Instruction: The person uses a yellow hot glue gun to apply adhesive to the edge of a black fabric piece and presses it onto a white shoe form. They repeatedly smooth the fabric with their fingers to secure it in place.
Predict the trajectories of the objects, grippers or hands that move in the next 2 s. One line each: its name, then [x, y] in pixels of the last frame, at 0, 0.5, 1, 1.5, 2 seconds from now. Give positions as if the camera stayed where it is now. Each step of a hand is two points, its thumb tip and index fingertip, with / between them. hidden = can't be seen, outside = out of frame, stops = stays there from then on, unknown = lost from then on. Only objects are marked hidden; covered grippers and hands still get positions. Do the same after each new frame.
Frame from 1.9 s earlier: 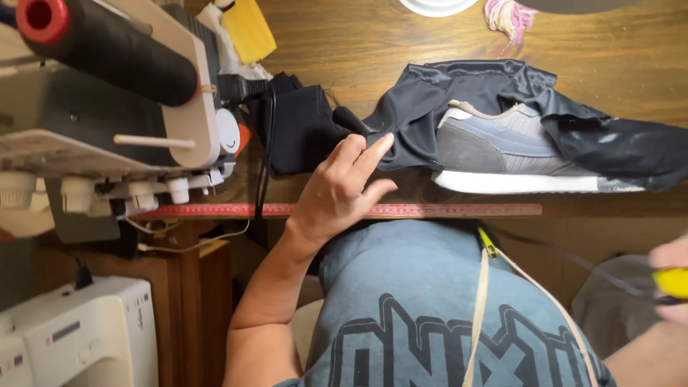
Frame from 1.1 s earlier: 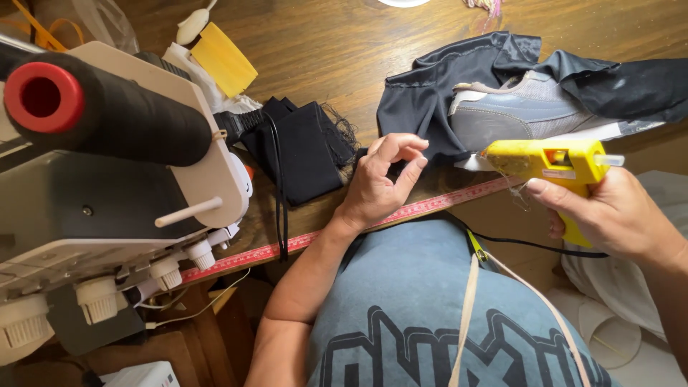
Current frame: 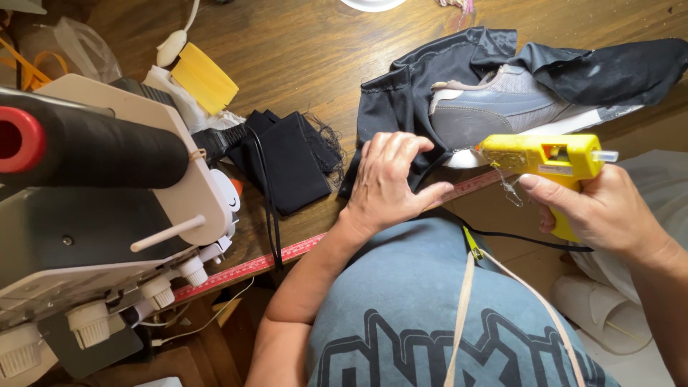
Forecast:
yellow hot glue gun: [552, 160] [567, 157] [570, 160] [581, 163] [581, 163]
black satin fabric: [414, 91] [411, 99] [419, 90] [430, 85] [479, 62]
left hand: [449, 188]/[428, 150] [415, 193]/[409, 190] [413, 175]/[418, 167] [432, 169]/[446, 159] [477, 158]/[506, 119]
right hand: [528, 184]/[548, 221] [541, 182]/[548, 200] [541, 184]/[548, 205] [551, 185]/[549, 190] [553, 185]/[549, 187]

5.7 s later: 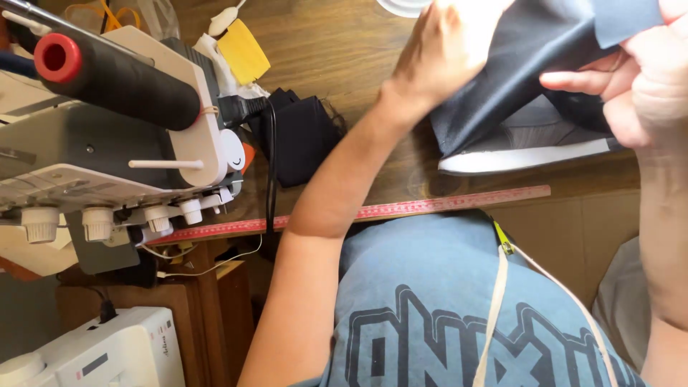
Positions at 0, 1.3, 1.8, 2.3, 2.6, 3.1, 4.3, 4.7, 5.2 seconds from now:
grey sneaker with white sole: [537, 140] [537, 140] [537, 140] [520, 157] [513, 159] [509, 167] [522, 165] stops
black satin fabric: [537, 59] [505, 86] [478, 81] [503, 90] [498, 89] [503, 98] [515, 108] [521, 111] [522, 111]
right hand: [619, 37]/[612, 4] [559, 77]/[579, 43] [497, 122]/[494, 116] [529, 120]/[505, 130] [515, 127]/[504, 125] [514, 145]/[503, 145] [535, 166]/[512, 164] [538, 169]/[509, 167] [549, 170]/[501, 168]

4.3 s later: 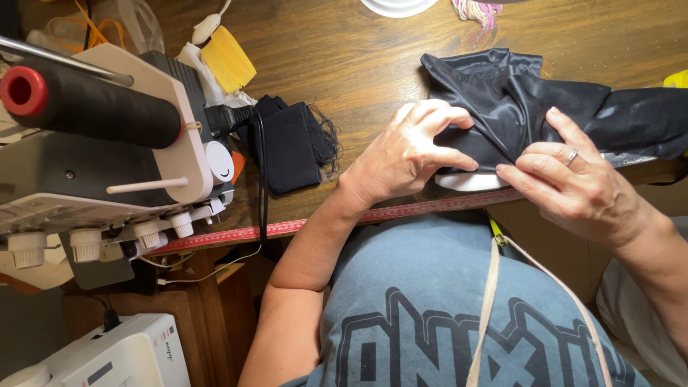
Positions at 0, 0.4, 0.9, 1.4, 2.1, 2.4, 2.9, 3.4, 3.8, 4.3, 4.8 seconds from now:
grey sneaker with white sole: [516, 167] [522, 166] [523, 165] [578, 151] [570, 161] [572, 159] [574, 159] [577, 146] [555, 117] [559, 114] [561, 113]
black satin fabric: [505, 110] [512, 112] [513, 112] [525, 114] [531, 120] [531, 119] [533, 120] [535, 115] [502, 113] [505, 126] [508, 130]
left hand: [451, 155]/[473, 167] [454, 167]/[479, 174] [460, 167]/[463, 127] [479, 169]/[465, 85] [457, 173]/[451, 83] [454, 172]/[460, 88] [456, 174]/[480, 115] [452, 187]/[480, 106] [476, 205]/[461, 139] [478, 122]/[460, 90] [508, 96]/[505, 93]
right hand: [528, 168]/[504, 166] [531, 170]/[502, 170] [543, 171]/[494, 170] [521, 193]/[484, 173] [532, 183]/[514, 169] [522, 185]/[511, 169] [518, 181]/[501, 168] [522, 178]/[504, 171] [542, 179]/[560, 173] [516, 185]/[559, 163] [520, 176]/[559, 153]

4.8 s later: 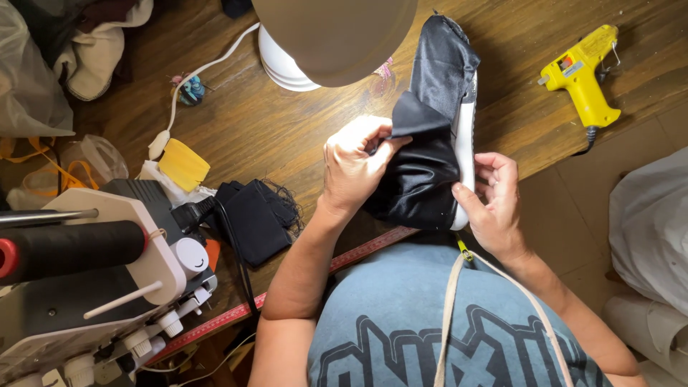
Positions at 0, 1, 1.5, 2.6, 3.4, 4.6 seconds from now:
yellow hot glue gun: [581, 72] [581, 72] [581, 72] [592, 175] [526, 180] [527, 152]
black satin fabric: [423, 156] [420, 160] [421, 183] [423, 133] [417, 138] [414, 137]
left hand: [404, 134]/[400, 133] [445, 99]/[458, 86] [461, 146]/[457, 151] [442, 194]/[425, 182] [437, 201]/[424, 197] [427, 202]/[417, 188]
right hand: [454, 188]/[478, 159] [457, 175]/[460, 174] [459, 172]/[461, 170] [582, 213]/[578, 212] [514, 206]/[520, 205] [515, 180]/[522, 154]

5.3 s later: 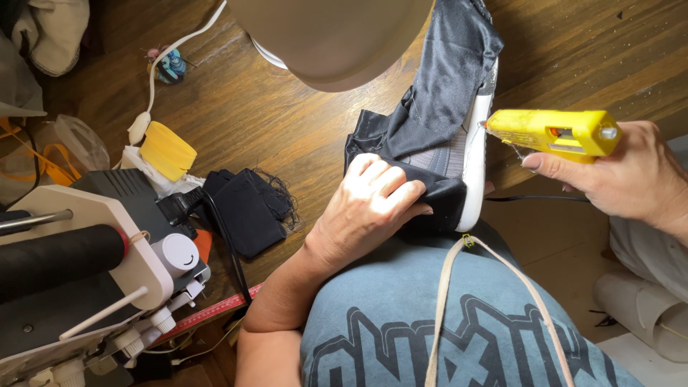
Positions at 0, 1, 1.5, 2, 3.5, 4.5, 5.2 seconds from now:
yellow hot glue gun: [557, 134] [542, 133] [547, 125] [547, 138] [543, 81] stops
grey sneaker with white sole: [460, 135] [456, 139] [456, 141] [455, 141] [472, 141] [472, 141] [480, 143]
black satin fabric: [424, 131] [416, 135] [414, 135] [413, 137] [415, 164] [436, 176] [434, 159]
left hand: [434, 204]/[414, 192] [429, 205]/[415, 201] [433, 211]/[409, 206] [432, 208]/[411, 206] [373, 227]/[419, 225] [479, 117]/[482, 94] [488, 80]/[497, 61]
right hand: [534, 167]/[560, 142] [527, 168]/[546, 136] [528, 160]/[563, 136] [528, 167]/[580, 150] [549, 112]/[578, 93] [496, 173]/[510, 160] [496, 183]/[477, 187]

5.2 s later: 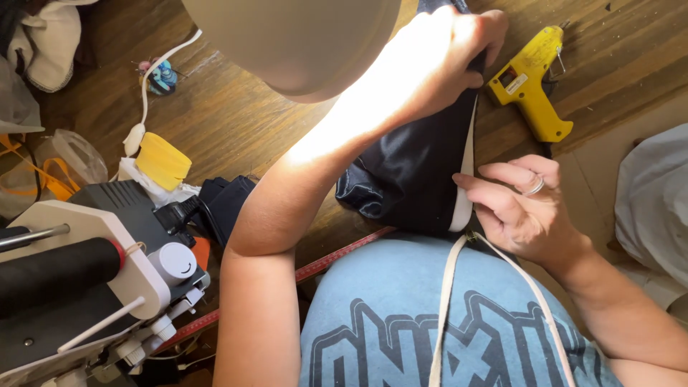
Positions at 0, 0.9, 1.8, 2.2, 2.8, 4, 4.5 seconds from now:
grey sneaker with white sole: [460, 145] [454, 143] [449, 146] [445, 141] [451, 139] [455, 136] [454, 130]
black satin fabric: [419, 161] [415, 164] [415, 170] [413, 169] [413, 164] [444, 88] [423, 107]
left hand: [470, 81]/[476, 62] [478, 84]/[488, 61] [466, 86]/[485, 65] [464, 89]/[485, 60] [477, 81]/[473, 70] [458, 130]/[436, 129] [466, 197]/[453, 149]
right hand: [482, 183]/[463, 188] [473, 183]/[454, 174] [487, 150]/[459, 143] [486, 165]/[457, 164] [468, 143]/[469, 133] [476, 111]/[462, 109] [462, 139]/[489, 104]

